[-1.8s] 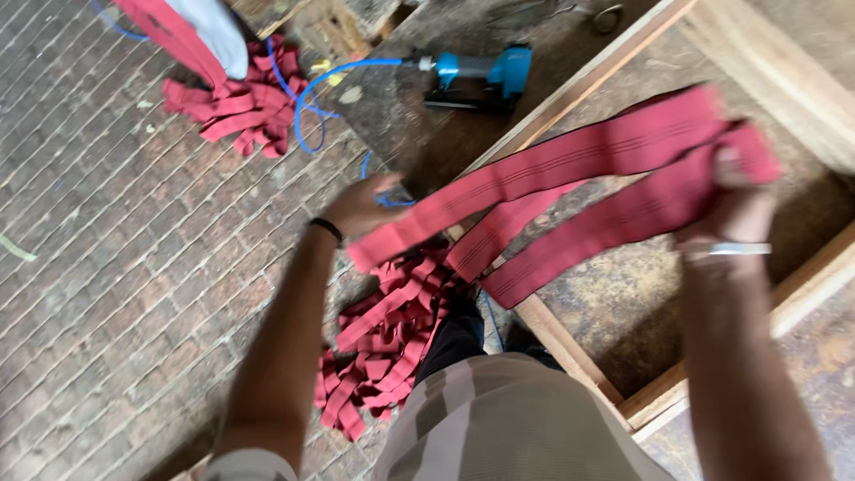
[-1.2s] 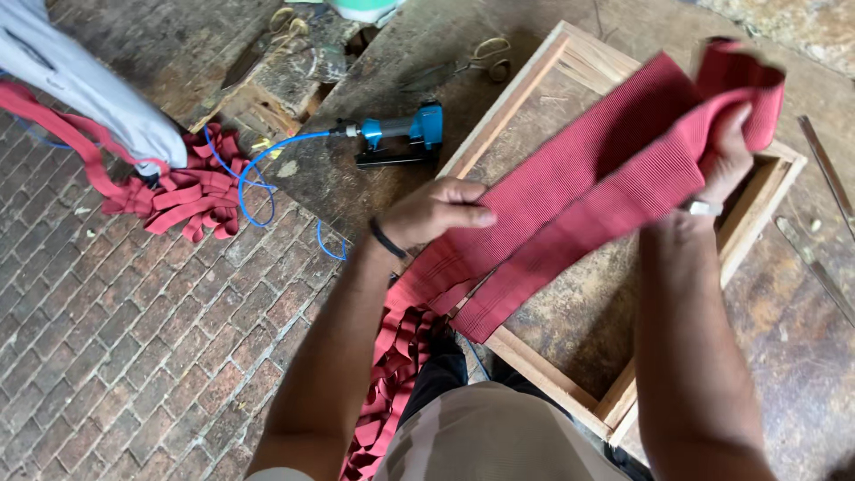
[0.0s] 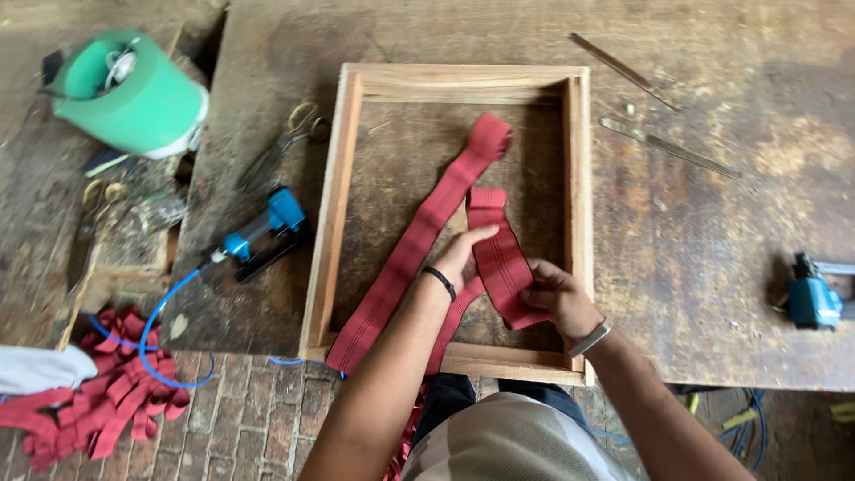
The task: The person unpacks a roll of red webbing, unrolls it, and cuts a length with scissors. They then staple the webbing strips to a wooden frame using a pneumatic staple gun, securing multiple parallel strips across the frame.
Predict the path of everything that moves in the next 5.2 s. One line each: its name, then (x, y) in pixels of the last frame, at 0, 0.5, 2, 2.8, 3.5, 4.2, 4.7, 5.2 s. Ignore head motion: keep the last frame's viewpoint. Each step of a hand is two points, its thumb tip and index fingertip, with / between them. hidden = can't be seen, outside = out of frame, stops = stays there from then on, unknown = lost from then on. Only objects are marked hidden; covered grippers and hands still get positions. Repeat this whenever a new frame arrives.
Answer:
red webbing strip: (501, 267) (513, 280) (582, 279) (643, 271) (534, 172) (525, 171) (524, 175) (529, 186)
blue pneumatic staple gun: (815, 294) (815, 294) (815, 294) (848, 275) (672, 124) (602, 74) (594, 81) (581, 78)
left hand: (490, 225)/(507, 234) (477, 192)/(474, 185) (617, 248)/(623, 218) (650, 226)/(644, 219) (549, 67)/(541, 68) (555, 74)/(547, 79) (546, 85)/(529, 86) (548, 116)/(534, 111)
right hand: (524, 294)/(512, 267) (552, 333)/(533, 319) (635, 227)/(641, 218) (835, 305)/(846, 260) (650, 144)/(658, 148) (589, 90)/(594, 96) (578, 95)/(582, 100) (565, 94)/(570, 99)

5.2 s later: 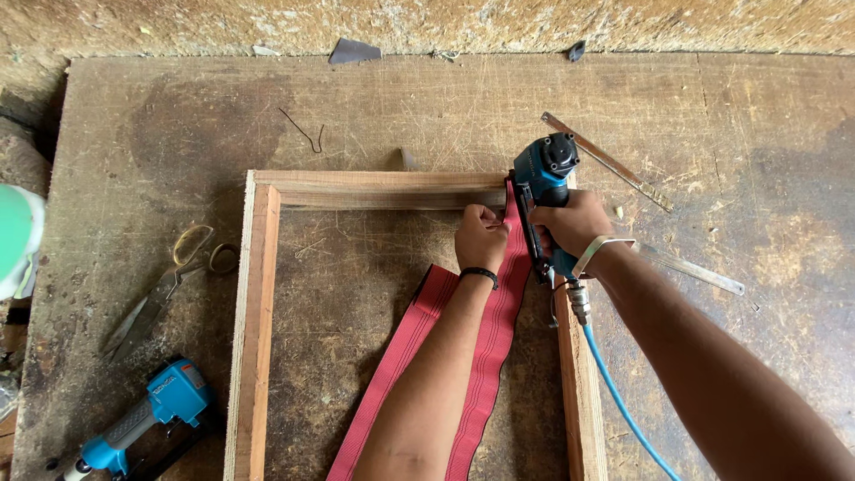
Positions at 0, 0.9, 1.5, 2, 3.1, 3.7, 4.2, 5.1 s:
red webbing strip: (497, 327) (445, 389) stops
red webbing strip with rolled end: (394, 361) (436, 339) (442, 326) (449, 353) outside outside outside (364, 330)
blue pneumatic staple gun: (550, 200) (565, 203) (590, 232) (581, 305) (581, 305) (581, 305) (581, 305) (562, 268)
left hand: (507, 224)/(490, 218) (448, 286)/(454, 267) (457, 297)/(438, 274) (435, 328)/(430, 304) outside outside outside (370, 168)/(347, 168)
right hand: (532, 219)/(538, 223) (544, 212)/(547, 215) (581, 261)/(606, 224) (543, 347)/(537, 308) outside outside outside (504, 265)/(530, 247)

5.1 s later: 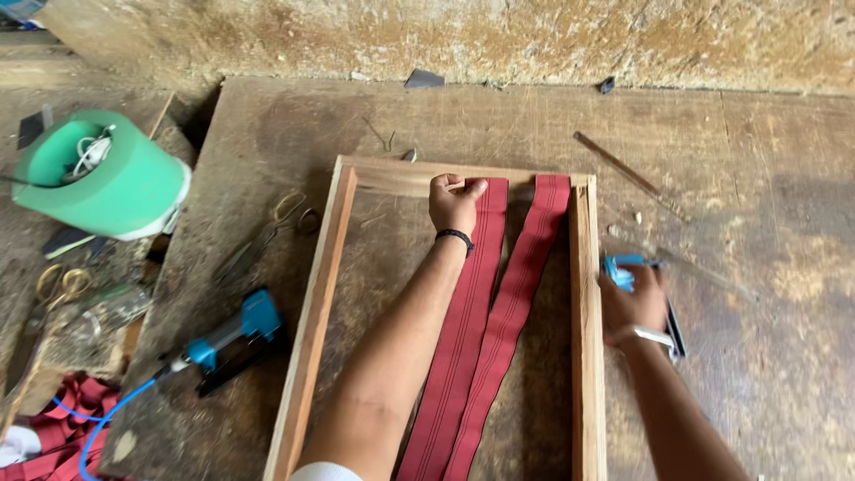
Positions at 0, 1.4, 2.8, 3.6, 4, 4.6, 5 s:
red webbing strip: (512, 307) (512, 307) (512, 307) (533, 258) (550, 298) (539, 325) (546, 354)
red webbing strip with rolled end: (465, 314) (500, 304) (495, 325) (455, 304) stops
blue pneumatic staple gun: (639, 294) (542, 181) (524, 176) (665, 329) (670, 376) stops
left hand: (484, 183)/(464, 180) (500, 163)/(481, 166) (501, 235)/(488, 231) (535, 312)/(507, 271) (567, 350)/(572, 341) (541, 411)/(554, 426) (546, 456)/outside
right hand: (591, 279)/(617, 268) (523, 187)/(530, 195) (509, 188)/(515, 193) (640, 347)/(670, 314) (603, 390)/(609, 363) outside/(599, 452) (564, 478)/(590, 452)

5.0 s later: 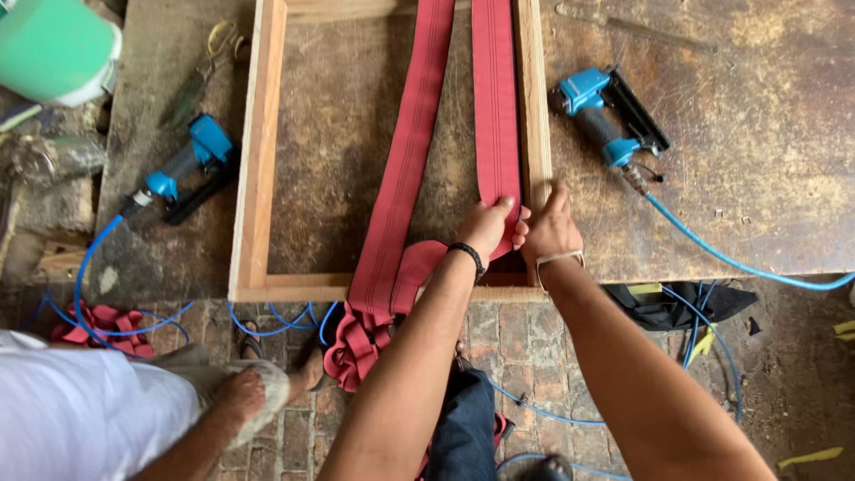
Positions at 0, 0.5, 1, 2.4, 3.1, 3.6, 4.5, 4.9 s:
red webbing strip: (496, 120) (515, 196) (522, 201) (509, 128) (530, 148) (531, 145) (514, 140) (490, 85)
blue pneumatic staple gun: (608, 116) (608, 116) (608, 116) (614, 105) (601, 323) (587, 316) (600, 236) (538, 138)
left hand: (511, 203)/(525, 221) (532, 301)/(542, 328) (541, 327)/(550, 360) (522, 280)/(519, 280) (535, 278)/(530, 280) (539, 278)/(533, 277) (535, 269)/(540, 282) (493, 324)/(491, 314)
right hand: (531, 216)/(551, 190) (555, 203)/(567, 143) (558, 199)/(567, 136) (599, 141)/(631, 93) (578, 331)/(589, 349) (570, 329)/(582, 347) (577, 250)/(592, 235) (518, 173)/(517, 129)

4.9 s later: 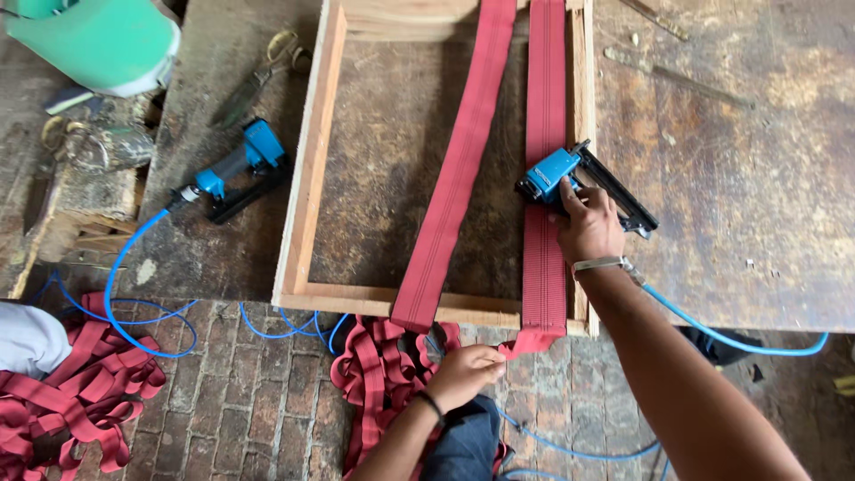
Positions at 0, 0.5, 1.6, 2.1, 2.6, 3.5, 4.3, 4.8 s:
red webbing strip: (545, 134) (552, 162) stops
red webbing strip with rolled end: (461, 167) (491, 156) (524, 263) (519, 242) (506, 137) (506, 167) (513, 175) (516, 177)
blue pneumatic staple gun: (581, 191) (614, 174) (614, 174) (614, 174) (614, 174) (555, 359) (540, 366) (525, 358)
left hand: (503, 361)/(502, 349) (493, 167)/(486, 165) (518, 344)/(530, 366) (507, 350)/(515, 371) (496, 292)/(500, 291) (498, 307)/(497, 308) stops
right hand: (556, 221)/(563, 179) (512, 322)/(538, 243) (532, 319)/(549, 242) (529, 317)/(549, 236) (532, 290)/(542, 215) (528, 369)/(540, 383) (512, 370)/(525, 385) (494, 366)/(511, 382)

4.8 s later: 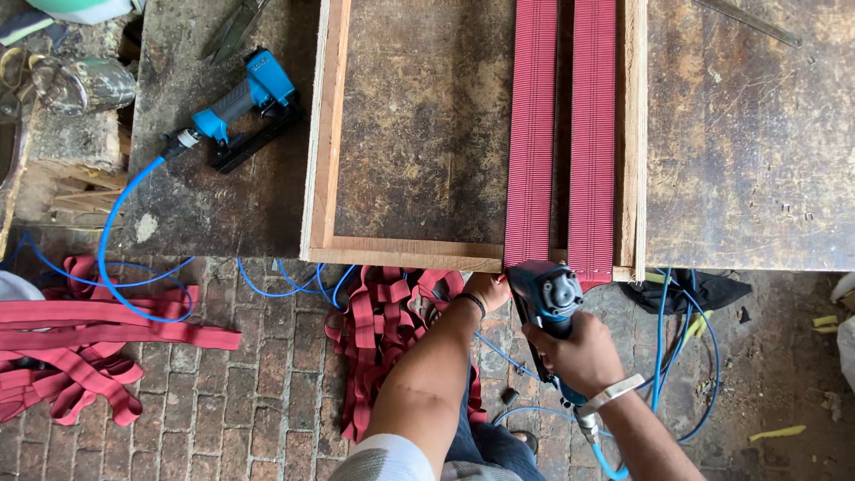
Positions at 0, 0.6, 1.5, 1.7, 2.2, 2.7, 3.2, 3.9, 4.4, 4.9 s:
red webbing strip with rolled end: (532, 134) (526, 128) (505, 109) stops
blue pneumatic staple gun: (550, 318) (628, 315) (552, 281) (562, 229) (547, 154) (546, 144) stops
brass-handled scissors: (240, 20) (240, 20) (240, 20) (240, 20) (240, 20) (240, 20) (240, 20) (233, 57) (254, 83) (573, 251)
left hand: (515, 272)/(514, 273) (520, 281)/(512, 283) (470, 322)/(469, 314) (454, 320)/(452, 310) (416, 293)/(418, 285) (329, 252)/(275, 231) (333, 246)/(284, 226) (333, 240)/(296, 222) (332, 243)/(291, 220) (374, 283)/(345, 283)
right hand: (530, 329)/(546, 343) (599, 329)/(611, 342) (578, 321)/(587, 317) (583, 263)/(572, 250) (545, 192)/(536, 156) (469, 248)/(469, 203) (365, 147)/(351, 130) (271, 32)/(268, 30) (290, 109)/(314, 93) (612, 289)/(614, 291)

